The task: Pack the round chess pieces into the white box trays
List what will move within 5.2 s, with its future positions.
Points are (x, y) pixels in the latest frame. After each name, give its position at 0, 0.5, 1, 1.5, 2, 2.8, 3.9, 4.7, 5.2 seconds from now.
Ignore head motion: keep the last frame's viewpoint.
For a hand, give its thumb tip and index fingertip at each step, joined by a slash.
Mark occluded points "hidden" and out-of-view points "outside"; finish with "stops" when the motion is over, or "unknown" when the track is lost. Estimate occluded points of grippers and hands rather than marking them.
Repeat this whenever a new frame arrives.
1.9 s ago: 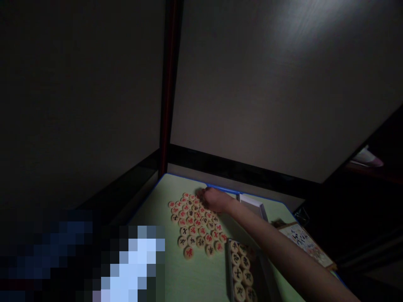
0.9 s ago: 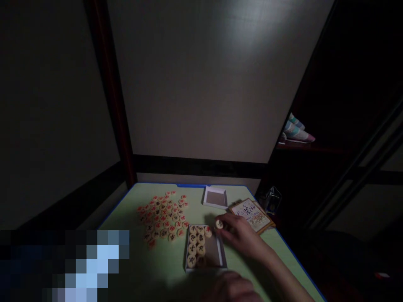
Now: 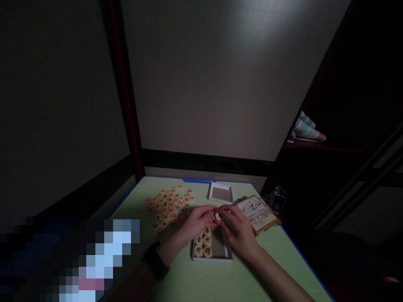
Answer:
round wooden chess piece: (217, 216) hidden hidden hidden (211, 224) hidden (210, 204) (200, 206) (197, 206)
left hand: (218, 213)/(219, 212) (205, 211)/(212, 207) (209, 221)/(214, 216) (206, 219)/(212, 215) (212, 224)/(216, 219) (245, 290)/(233, 282) (243, 294)/(230, 287) (240, 280)/(228, 285) (242, 289)/(231, 285)
right hand: (220, 220)/(214, 214) (221, 223)/(216, 218) (221, 227)/(216, 228) (223, 228)/(217, 225) (225, 227)/(216, 222) (224, 225)/(227, 229) (212, 208)/(215, 209) (203, 210)/(203, 210) (217, 229)/(211, 223)

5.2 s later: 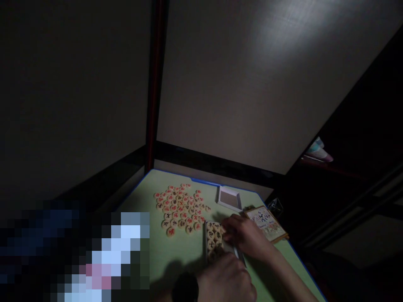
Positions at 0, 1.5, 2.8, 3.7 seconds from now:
left hand: (252, 301)/(240, 295) (247, 296)/(239, 296) (250, 298)/(239, 296) (249, 290)/(242, 290)
right hand: (228, 235)/(222, 228) (227, 231)/(224, 231) (228, 233)/(228, 229) (200, 194)/(194, 188)

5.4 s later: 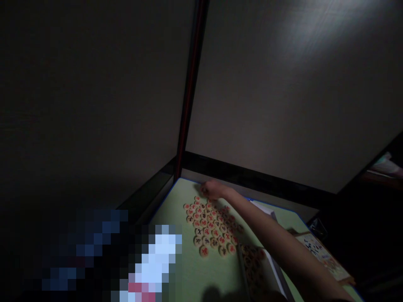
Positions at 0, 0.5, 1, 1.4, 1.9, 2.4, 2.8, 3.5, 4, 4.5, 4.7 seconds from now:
round wooden chess piece: hidden hidden (228, 199) (275, 243) (288, 241) (280, 250) (280, 254) hidden hidden hidden hidden
round wooden chess piece with red character: hidden hidden hidden hidden (275, 242) hidden hidden (247, 240) hidden hidden hidden
right hand: (208, 196)/(203, 197) (213, 199)/(208, 199) (231, 204)/(226, 200) (278, 249)/(270, 241) (290, 248)/(285, 237) (279, 254)/(276, 245) (274, 257)/(274, 246) (276, 268)/(268, 261) (273, 258)/(267, 258) (274, 260)/(266, 257) (275, 264)/(267, 258)

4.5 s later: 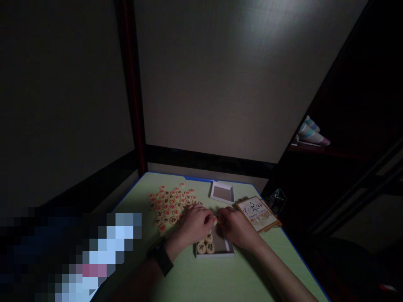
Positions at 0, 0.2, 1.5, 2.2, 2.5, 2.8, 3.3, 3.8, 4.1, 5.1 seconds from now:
left hand: (212, 217)/(212, 221) (212, 218)/(212, 220) (143, 198)/(151, 192) (147, 196)/(151, 193) (159, 192)/(164, 187) (160, 192)/(165, 189) (172, 191)/(175, 191) (151, 207)/(153, 208) (149, 212)/(153, 212) (180, 214)/(181, 215)

